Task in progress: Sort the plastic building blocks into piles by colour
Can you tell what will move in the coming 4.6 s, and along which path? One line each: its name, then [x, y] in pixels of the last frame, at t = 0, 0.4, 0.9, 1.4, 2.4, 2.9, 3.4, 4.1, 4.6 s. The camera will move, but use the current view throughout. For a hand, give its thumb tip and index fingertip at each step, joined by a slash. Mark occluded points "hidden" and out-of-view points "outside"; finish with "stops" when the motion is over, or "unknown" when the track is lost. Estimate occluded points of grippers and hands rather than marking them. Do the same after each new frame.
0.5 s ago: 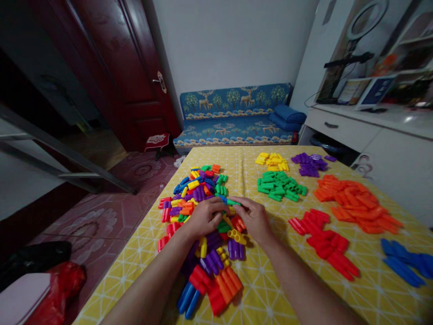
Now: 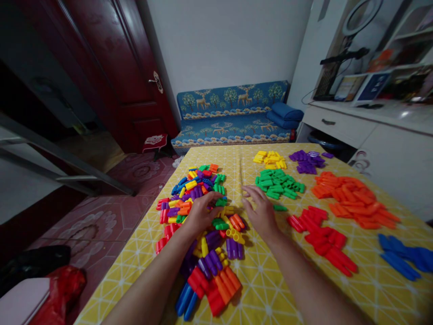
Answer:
green single block: [279, 208] [279, 208] [279, 208] [285, 176] hidden hidden hidden hidden hidden
green block: [221, 203] [230, 203] [286, 194] hidden hidden hidden hidden hidden hidden
orange double block: [237, 222] [237, 222] [237, 222] [237, 222] [237, 222] [237, 218] [259, 215] [351, 180] hidden
green double block: [221, 224] [221, 224] [221, 224] [221, 224] [220, 220] [217, 213] [215, 211] stops
left hand: [222, 208]/[223, 198] [224, 208]/[225, 195] [223, 207]/[227, 203] [223, 207]/[228, 206] [223, 225]/[236, 216] [219, 214]/[227, 208] [218, 212]/[223, 212] stops
right hand: [247, 198]/[241, 186] [234, 204]/[230, 195] [279, 198]/[278, 190] [279, 182]/[280, 176] [237, 206]/[236, 212] [233, 223]/[231, 213] [257, 206]/[258, 207] [336, 178]/[337, 176] [320, 181]/[318, 181]

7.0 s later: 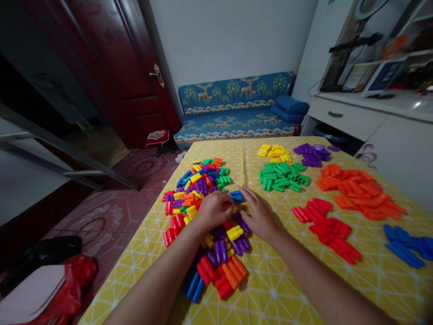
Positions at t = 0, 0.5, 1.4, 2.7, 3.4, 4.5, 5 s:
blue double block: [236, 196] [241, 201] [279, 170] [274, 172] stops
purple block: hidden hidden hidden [208, 189] [231, 196] [235, 199] [241, 200]
left hand: [233, 206]/[234, 208] [233, 204]/[236, 198] [232, 205]/[236, 201] [207, 194]/[209, 184] [227, 187]/[226, 202] [232, 193]/[228, 205] [231, 202]/[232, 194]
right hand: [245, 210]/[238, 189] [245, 199]/[241, 195] [273, 177]/[274, 168] [234, 202]/[229, 201] [234, 203]/[232, 198] [236, 203]/[235, 198] [247, 192]/[243, 189]

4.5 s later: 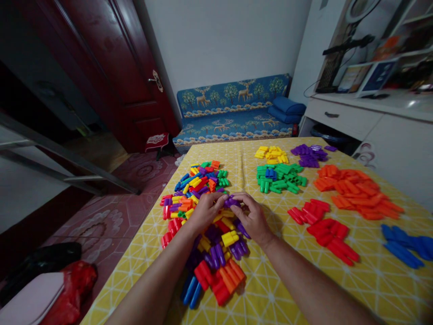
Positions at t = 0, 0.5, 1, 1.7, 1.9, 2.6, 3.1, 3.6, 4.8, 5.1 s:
blue double block: [271, 173] [271, 173] [267, 176] [269, 179] [282, 179] hidden hidden hidden hidden hidden
purple block: [231, 201] [238, 203] [238, 203] [238, 203] [238, 203] [238, 203] [238, 203] [237, 205] [309, 150] hidden
left hand: [229, 195]/[226, 208] [228, 204]/[230, 196] [225, 204]/[228, 198] stops
right hand: [233, 205]/[232, 201] [244, 194]/[241, 192] [272, 177]/[264, 173] [271, 182]/[264, 174] [283, 183]/[279, 175] [302, 220]/[303, 201] [285, 220]/[284, 204] [246, 209]/[236, 202] [297, 142]/[294, 148] [266, 184]/[264, 181]

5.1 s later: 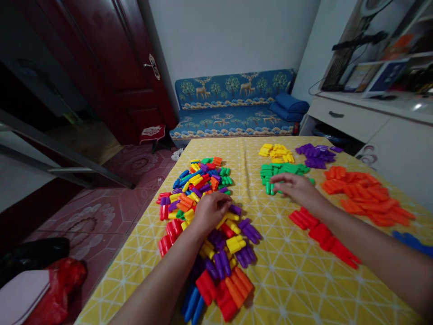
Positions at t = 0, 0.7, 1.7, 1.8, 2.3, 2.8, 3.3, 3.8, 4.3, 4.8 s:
bunch of purple blocks: [246, 227] [251, 219] [259, 210] [259, 212] [258, 215] [256, 219] [284, 186] [315, 152] hidden hidden
purple double block: [254, 235] hidden [260, 232] [262, 233] [266, 234] [270, 235] [275, 236] stops
left hand: [228, 203]/[232, 201] [231, 213]/[241, 203] [232, 213]/[233, 213] [233, 212]/[233, 212] [232, 211]/[234, 211] stops
right hand: [274, 185]/[272, 182] [253, 222]/[246, 209] [255, 210]/[255, 206] [259, 208]/[256, 204] [250, 215]/[253, 201] [255, 220]/[253, 216] [278, 189]/[276, 184] [311, 155]/[310, 150] [310, 171]/[302, 163] [281, 175]/[279, 163]

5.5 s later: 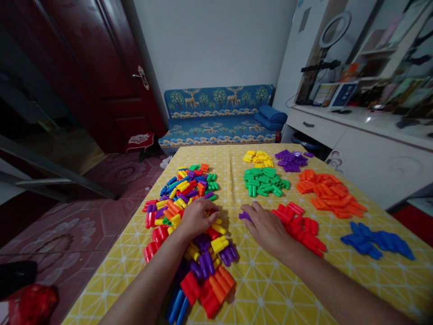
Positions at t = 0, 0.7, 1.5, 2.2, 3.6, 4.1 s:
purple single block: [244, 216] [280, 174] hidden hidden hidden hidden
purple double block: [269, 206] [279, 183] hidden hidden hidden hidden
red block: hidden hidden hidden hidden [220, 190] [221, 204]
orange double block: [204, 168] [204, 168] [204, 168] [204, 168] [232, 192] [235, 197]
bunch of green blocks: [212, 181] [212, 181] [212, 181] [212, 181] [231, 207] [232, 228]
left hand: [218, 213]/[220, 212] [218, 214]/[221, 213] [218, 214]/[220, 214] [225, 208]/[224, 213] [216, 205]/[227, 187] [214, 211]/[222, 199]
right hand: [247, 220]/[242, 213] [272, 176]/[271, 175] [283, 150]/[280, 152] [234, 207]/[230, 203] [238, 204]/[234, 201] [231, 214]/[227, 205]

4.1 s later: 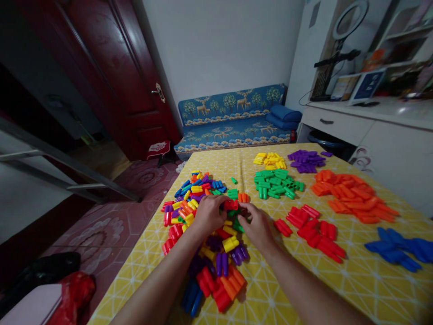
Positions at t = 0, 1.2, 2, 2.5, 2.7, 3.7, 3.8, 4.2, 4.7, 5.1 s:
red block: [231, 205] [286, 215] hidden hidden hidden hidden hidden hidden hidden hidden
orange double block: [244, 198] [244, 198] [240, 202] [290, 185] [341, 172] [298, 178] stops
green double block: [233, 194] [233, 194] [233, 194] [233, 194] [233, 194] [231, 194] [232, 197] [252, 188] hidden hidden
left hand: [225, 212]/[231, 200] [242, 224]/[245, 214] [239, 225]/[240, 223] [239, 224]/[240, 222] [239, 223]/[240, 222] [235, 219]/[238, 219] stops
right hand: [240, 215]/[237, 206] [273, 212]/[274, 213] [243, 202]/[238, 199] [289, 188]/[292, 180] [330, 175]/[339, 171] [232, 203]/[227, 199] [232, 204]/[229, 203] [255, 186]/[253, 182] [285, 174]/[280, 172] [273, 179]/[268, 178]

